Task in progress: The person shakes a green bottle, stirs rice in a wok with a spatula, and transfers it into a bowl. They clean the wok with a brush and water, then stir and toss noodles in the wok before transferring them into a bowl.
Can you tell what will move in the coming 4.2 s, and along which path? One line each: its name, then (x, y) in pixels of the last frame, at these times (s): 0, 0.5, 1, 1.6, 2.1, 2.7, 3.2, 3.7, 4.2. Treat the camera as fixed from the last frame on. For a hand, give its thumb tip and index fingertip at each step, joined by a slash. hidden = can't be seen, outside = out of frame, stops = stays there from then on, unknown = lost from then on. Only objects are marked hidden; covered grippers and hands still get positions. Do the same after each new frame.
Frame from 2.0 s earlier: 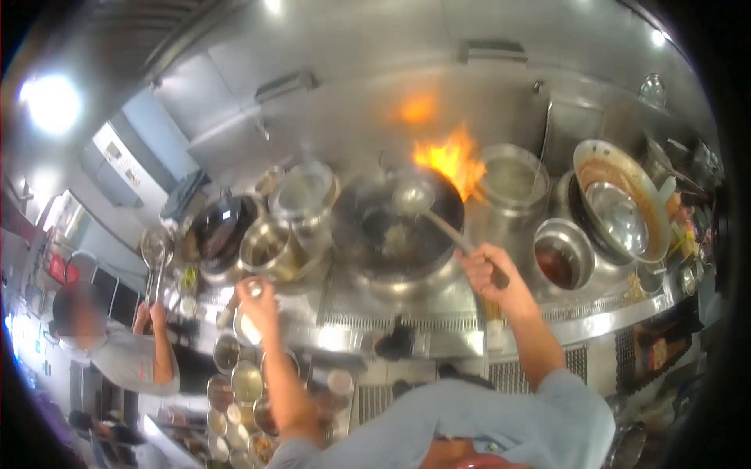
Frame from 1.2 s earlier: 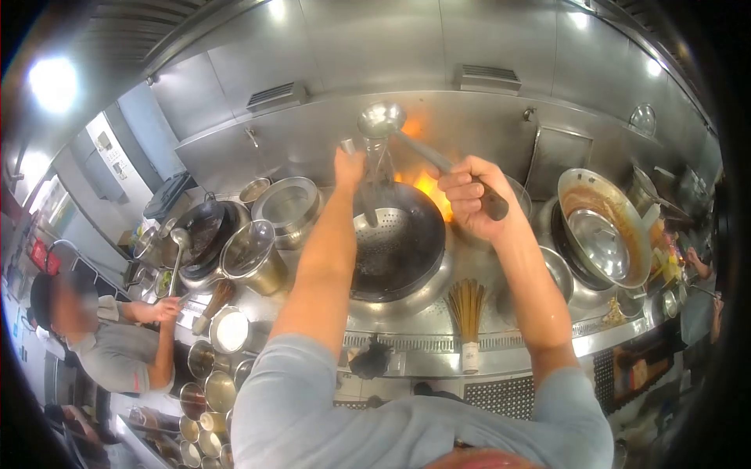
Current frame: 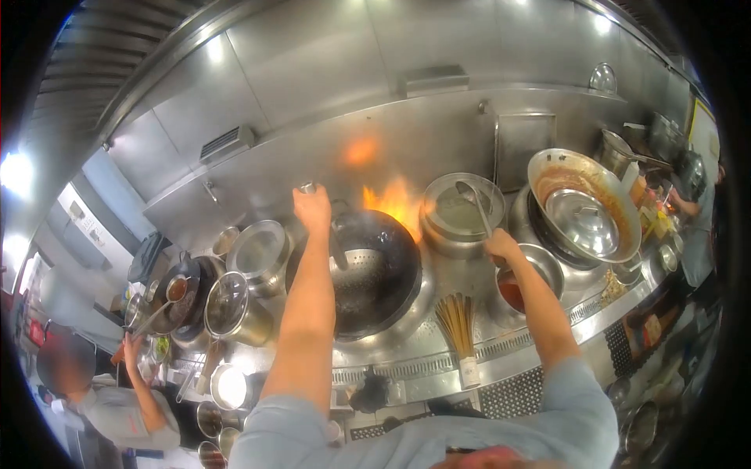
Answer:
long-handled steel ladle: (481, 211) (470, 202) (391, 170) (372, 179) (531, 246) (539, 258) stops
perforated steel skimmer: (347, 265) (353, 264) (357, 260) (345, 249) (314, 267) (276, 362) (302, 375) (300, 370) (300, 369)
bamboo wok brush: (459, 335) (459, 335) (459, 335) (459, 335) (459, 335) (459, 335) (457, 336) (472, 274) (343, 294)
left hand: (318, 184)/(307, 188) (337, 220)/(328, 221) (333, 175)/(325, 175) (348, 214)/(340, 215) (307, 231)/(298, 230) (275, 406)/(262, 400) (313, 416)/(301, 411) (322, 443)/(323, 434) outside
right hand: (488, 245)/(491, 245) (484, 206)/(484, 209) (430, 184)/(393, 194) (426, 252)/(418, 253) (555, 315)/(556, 288) (501, 346)/(505, 324) (457, 381)/(473, 355) (486, 323)/(477, 307) (368, 299)/(364, 290)

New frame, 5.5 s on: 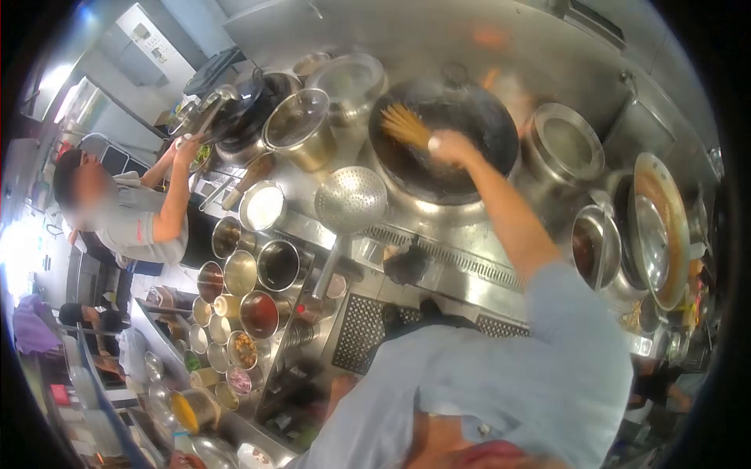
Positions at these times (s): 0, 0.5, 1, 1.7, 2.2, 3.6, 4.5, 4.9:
bamboo wok brush: (413, 129) (435, 147) (445, 160) (446, 165) (472, 149) (428, 153) (461, 104) (442, 169)
left hand: (354, 379)/(351, 380) (350, 371)/(351, 372) (355, 373)/(352, 368) (350, 372)/(349, 375) (356, 375)/(354, 377) (360, 379)/(356, 382) (351, 365)/(348, 367) (349, 328)/(359, 329)
right hand: (439, 155)/(436, 145) (464, 157)/(464, 152) (472, 153)/(471, 152) (477, 174)/(479, 168) (499, 166)/(494, 150) (454, 157)/(455, 152) (470, 135)/(477, 119) (475, 189)/(470, 176)

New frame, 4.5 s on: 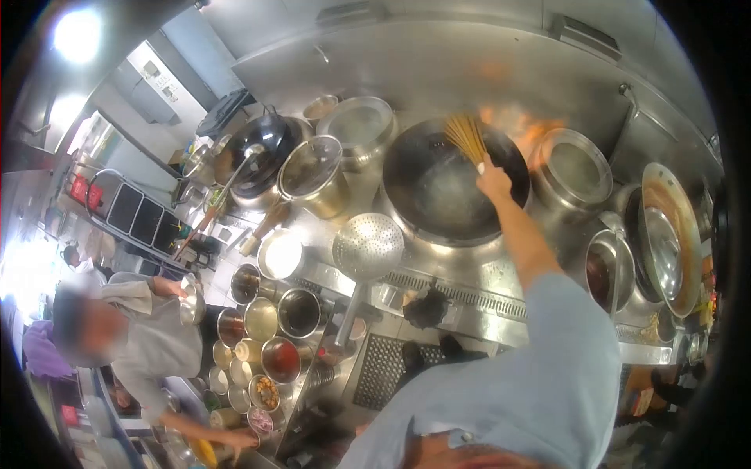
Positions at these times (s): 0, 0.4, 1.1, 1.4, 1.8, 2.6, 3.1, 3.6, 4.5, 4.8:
bamboo wok brush: (471, 143) (457, 214) (478, 155) (443, 215) (540, 220) (509, 275) (498, 288) (532, 288) stops
black wok: (455, 179) (455, 179) (456, 180) (453, 178) (454, 192) (479, 158) (491, 178) (460, 187) (449, 180) (449, 180)
left hand: (373, 406)/(370, 407) (371, 372)/(381, 372) (422, 225)/(424, 233) (417, 224)/(419, 230) (415, 214)/(413, 224) (466, 169)/(470, 189) (472, 256)/(463, 254) (431, 238)/(430, 249) unknown
right hand: (481, 175)/(487, 157) (490, 233)/(484, 219) (497, 177)/(499, 169) (474, 243)/(471, 227) (531, 268)/(538, 253) (524, 297)/(514, 299) (508, 305)/(500, 306) (546, 297)/(550, 293) unknown

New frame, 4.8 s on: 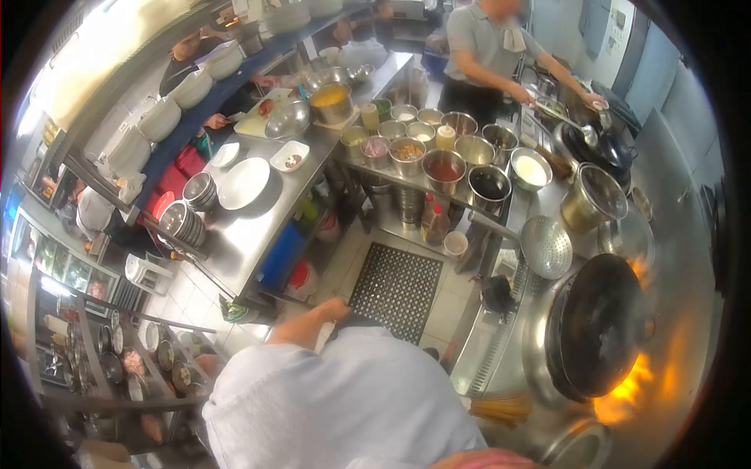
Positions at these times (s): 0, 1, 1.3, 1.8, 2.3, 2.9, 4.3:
left hand: (348, 313)/(346, 313) (289, 331)/(290, 331) (296, 325)/(296, 326) (353, 270)/(351, 269) (312, 251)/(317, 251) (252, 220)/(262, 220) (254, 198)/(262, 196)
right hand: (597, 466)/outside (434, 356)/(448, 357) (412, 332)/(424, 333) (370, 294)/(373, 290) (283, 244)/(284, 246) (286, 163)/(294, 156) (258, 172)/(259, 172)

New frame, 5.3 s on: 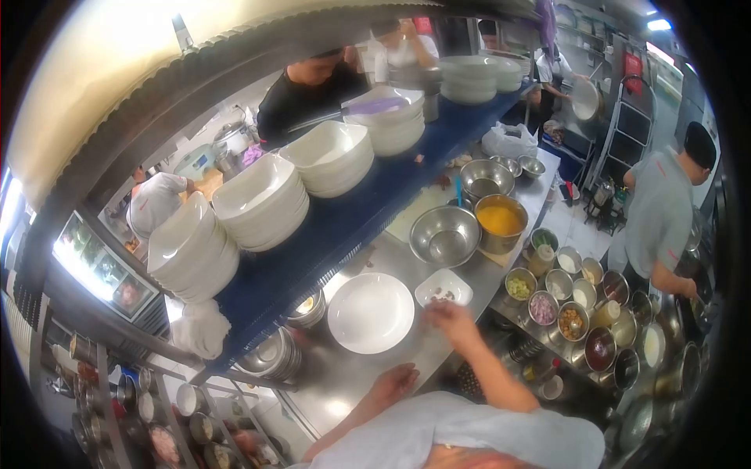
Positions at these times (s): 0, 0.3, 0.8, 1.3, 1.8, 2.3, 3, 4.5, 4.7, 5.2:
right hand: (429, 316)/(426, 310) (454, 301)/(434, 286) (403, 349)/(394, 337) (421, 370)/(420, 367) (414, 369)/(418, 370) (418, 370)/(419, 366) (415, 371)/(415, 366) (403, 326)/(399, 322) (410, 356)/(408, 355) (437, 338)/(435, 337)

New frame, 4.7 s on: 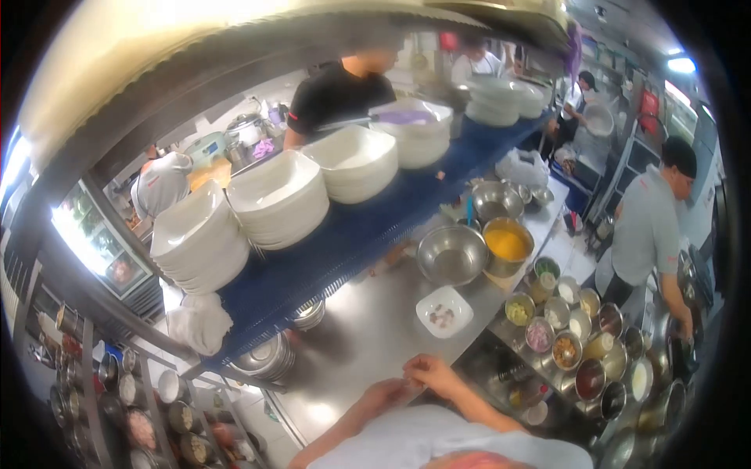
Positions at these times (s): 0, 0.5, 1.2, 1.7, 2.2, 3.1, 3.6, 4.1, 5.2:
left hand: (400, 386)/(408, 385) (409, 389)/(415, 392) (411, 386)/(417, 391) (402, 381)/(411, 388) (399, 411)/(403, 430) (448, 463)/(448, 467) (419, 465)/(424, 460) (343, 428)/(350, 428) outside
right hand: (409, 370)/(407, 369) (438, 355)/(436, 353) (530, 450)/(494, 427) (408, 392)/(408, 385) (405, 422)/(407, 416) (460, 467)/(459, 462) outside outside outside

